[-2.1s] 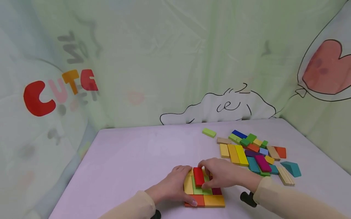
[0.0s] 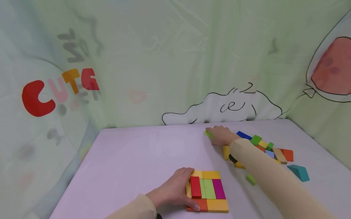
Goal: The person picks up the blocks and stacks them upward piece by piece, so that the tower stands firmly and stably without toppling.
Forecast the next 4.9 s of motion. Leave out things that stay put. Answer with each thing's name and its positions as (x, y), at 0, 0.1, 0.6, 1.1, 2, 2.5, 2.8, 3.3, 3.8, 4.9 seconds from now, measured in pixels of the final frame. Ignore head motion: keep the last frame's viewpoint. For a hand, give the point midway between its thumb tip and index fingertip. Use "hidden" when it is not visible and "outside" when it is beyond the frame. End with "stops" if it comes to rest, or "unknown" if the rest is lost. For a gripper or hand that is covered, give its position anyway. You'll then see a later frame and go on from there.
light green block: (209, 134) (209, 136) (208, 139) (212, 156) (215, 187) (215, 188) (215, 188) (216, 191) stops
long orange-yellow block: (240, 160) (240, 160) (240, 160) (240, 160) (240, 160) (240, 160) (240, 160) (240, 160) (238, 160) (220, 165)
right hand: (216, 137) (216, 138) (217, 139) (220, 159) (224, 190) (224, 190) (224, 189) (241, 156) (241, 161) (236, 165)

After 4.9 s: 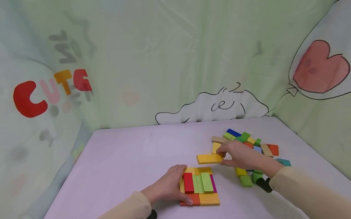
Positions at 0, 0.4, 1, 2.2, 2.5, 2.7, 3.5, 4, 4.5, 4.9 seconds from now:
long orange-yellow block: (210, 159) (199, 172) stops
long yellow block: (240, 171) (240, 171) (240, 171) (240, 171) (240, 171) (240, 165) (241, 168) (232, 166) (228, 165) (225, 159)
right hand: (226, 160) (215, 174) (213, 175) (229, 152) (244, 160) (245, 162) (247, 164) (242, 165) stops

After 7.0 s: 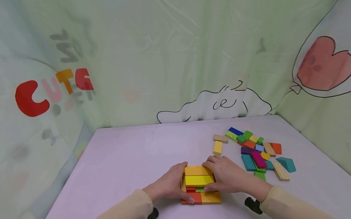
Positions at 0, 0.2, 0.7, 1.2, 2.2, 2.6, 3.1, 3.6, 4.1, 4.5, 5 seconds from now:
right hand: (211, 179) (211, 179) (204, 178) (204, 178) (205, 180) (219, 171) (224, 185) (223, 185) (222, 183) stops

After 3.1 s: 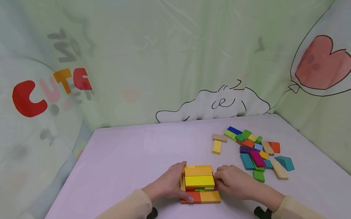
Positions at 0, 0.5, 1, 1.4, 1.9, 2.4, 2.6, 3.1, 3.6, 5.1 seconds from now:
teal rectangular block: (247, 161) (247, 161) (247, 161) (247, 161) (247, 161) (247, 161) (247, 161) (247, 161) (242, 160) (196, 173)
right hand: (223, 184) (222, 184) (221, 183) (221, 181) (221, 180) (237, 171) (248, 176) (252, 177) (250, 164) (205, 175)

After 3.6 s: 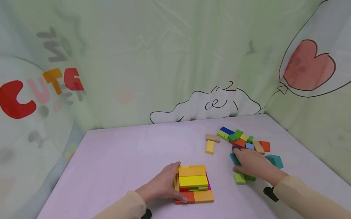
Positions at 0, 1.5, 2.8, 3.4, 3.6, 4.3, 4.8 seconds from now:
teal rectangular block: (235, 159) (190, 173) stops
magenta block: (248, 156) (248, 156) (250, 154) (248, 158) (239, 155) (200, 172) (199, 173)
right hand: (242, 163) (199, 175) (255, 157) (257, 159) (247, 157) (208, 175) (208, 176)

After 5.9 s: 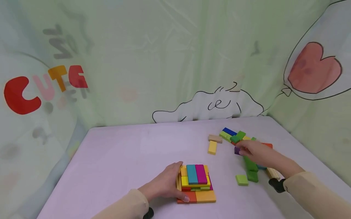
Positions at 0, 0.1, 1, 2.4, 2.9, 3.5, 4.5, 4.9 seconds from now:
green rectangular block: (251, 164) (250, 164) (236, 162) (198, 166) stops
right hand: (245, 152) (252, 159) (244, 165) (211, 169) (210, 170) (210, 170) (212, 166) (214, 165)

